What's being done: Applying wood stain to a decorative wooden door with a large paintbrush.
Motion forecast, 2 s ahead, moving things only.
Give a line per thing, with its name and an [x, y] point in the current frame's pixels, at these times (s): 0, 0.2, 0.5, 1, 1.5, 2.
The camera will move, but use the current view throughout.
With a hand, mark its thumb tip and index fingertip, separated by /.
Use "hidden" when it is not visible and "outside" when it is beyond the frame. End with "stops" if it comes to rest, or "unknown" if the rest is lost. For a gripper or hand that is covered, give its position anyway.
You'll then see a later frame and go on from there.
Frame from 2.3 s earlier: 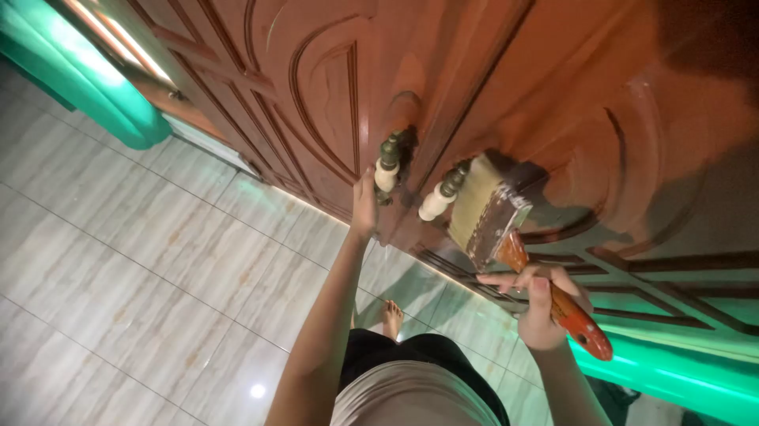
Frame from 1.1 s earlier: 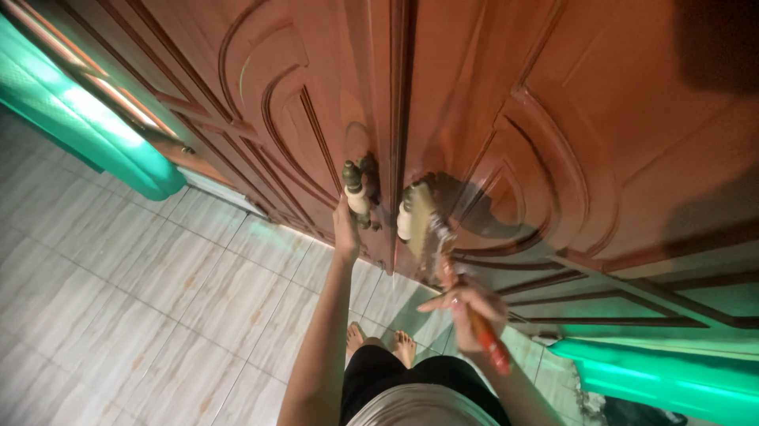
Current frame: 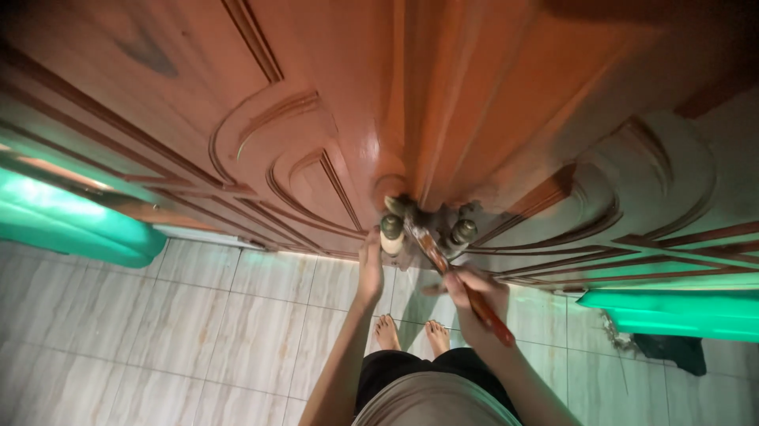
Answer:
wide paintbrush with orange handle: [439, 260] [438, 259] [437, 266] [430, 278] [437, 276] [452, 279]
right hand: [449, 276]/[443, 286] [446, 287]/[439, 296] [448, 295]/[441, 300] [431, 311]/[428, 321] [439, 303]/[433, 307] [479, 308]/[466, 316]

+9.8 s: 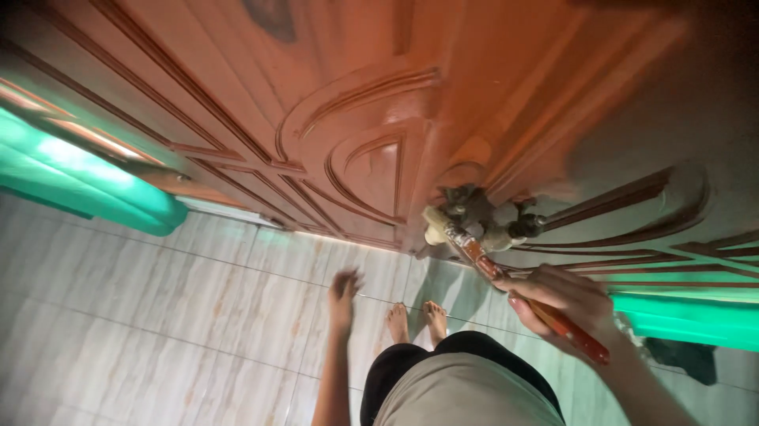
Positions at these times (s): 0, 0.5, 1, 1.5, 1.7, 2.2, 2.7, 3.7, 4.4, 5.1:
wide paintbrush with orange handle: [491, 270] [518, 302] [497, 305] [481, 300] [487, 302] [478, 309] [479, 318] [411, 294] [409, 300] [418, 306]
left hand: [353, 279]/[354, 272] [406, 239]/[411, 224] [411, 230]/[418, 217] [415, 231]/[431, 213] [410, 225]/[432, 218] [413, 230]/[431, 218] [410, 224]/[423, 212] [421, 233]/[430, 221] [415, 234]/[426, 223] [391, 213]/[412, 208]
right hand: [510, 294]/[500, 278] [542, 319]/[533, 302] [521, 327]/[516, 316] [503, 328]/[496, 317] [509, 331]/[501, 324] [503, 335]/[496, 331] [489, 352]/[484, 350] [381, 326]/[390, 326] [383, 333]/[388, 336] [443, 330]/[432, 308]

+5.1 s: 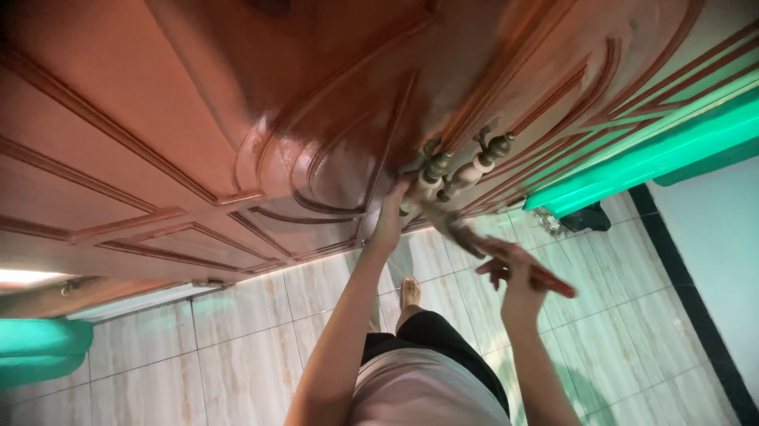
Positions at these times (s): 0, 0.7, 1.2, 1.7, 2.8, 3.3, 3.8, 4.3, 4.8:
wide paintbrush with orange handle: [484, 245] [483, 223] [471, 211] [469, 212] [477, 218] [473, 219] [458, 229] [474, 220] [459, 231]
left hand: [399, 189]/[409, 180] [395, 191]/[405, 185] [407, 190]/[410, 184] [411, 198]/[407, 189] [401, 200]/[401, 183] [403, 200]/[402, 184] [400, 204]/[398, 187] stops
right hand: [520, 250]/[495, 242] [517, 222]/[488, 218] [495, 215]/[473, 207] [490, 212]/[466, 204] [505, 220]/[487, 226] [497, 224]/[486, 233] [471, 231]/[463, 238] [500, 229]/[486, 237] [471, 232]/[460, 239]

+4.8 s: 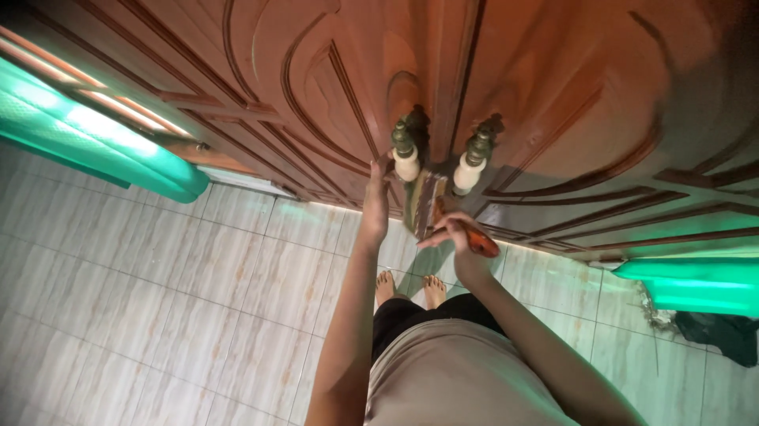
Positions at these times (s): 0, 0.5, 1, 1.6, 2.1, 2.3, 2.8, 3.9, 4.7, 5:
wide paintbrush with orange handle: [440, 215] [442, 210] [417, 231] [375, 238] [359, 195] [372, 178] [377, 181] [386, 196] [362, 181] [361, 173]
left hand: [372, 162]/[396, 148] [372, 163]/[396, 149] [396, 241]/[396, 221] [396, 237]/[372, 211] [363, 195]/[375, 193] [368, 174]/[383, 175] [378, 180]/[387, 189] [397, 194]/[396, 188] [370, 184]/[374, 185] [367, 174]/[370, 173]
right hand: [451, 221]/[440, 225] [457, 226]/[444, 228] [425, 252]/[414, 251] [358, 286]/[345, 255] [491, 140]/[495, 124] [511, 114]/[495, 125] [517, 94]/[507, 131] [508, 92]/[500, 132] [499, 95]/[492, 135] [499, 105]/[491, 146]

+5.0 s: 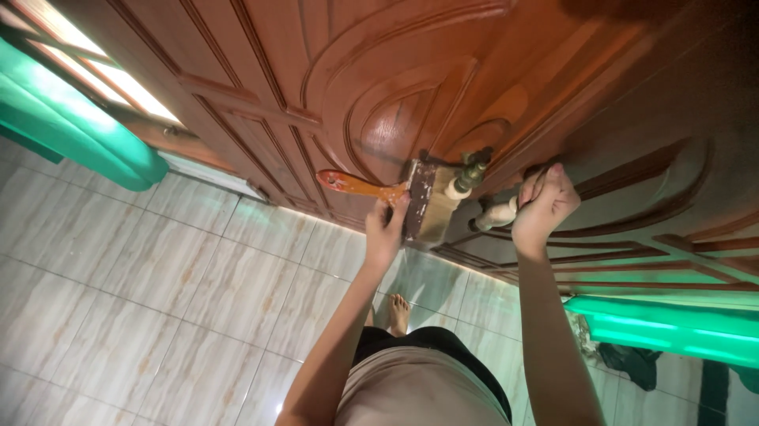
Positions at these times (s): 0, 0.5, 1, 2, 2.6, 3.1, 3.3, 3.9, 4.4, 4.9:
wide paintbrush with orange handle: [397, 194] [401, 190] [396, 199] [394, 197] [401, 237] [413, 236] [415, 236] [398, 228] [395, 209] [374, 211]
left hand: [404, 197]/[405, 196] [408, 194]/[400, 196] [401, 203]/[393, 209] [399, 203]/[394, 201] [418, 233]/[414, 229] [431, 230]/[423, 235] [433, 231]/[424, 234] [416, 226]/[404, 222] [414, 207]/[404, 201] [388, 212]/[383, 206]
right hand: [560, 166]/[539, 199] [562, 172]/[541, 202] [566, 173]/[541, 201] [557, 177]/[533, 200] [557, 177]/[532, 199] [557, 176]/[533, 198] [554, 177]/[532, 199] [547, 182]/[527, 204] stops

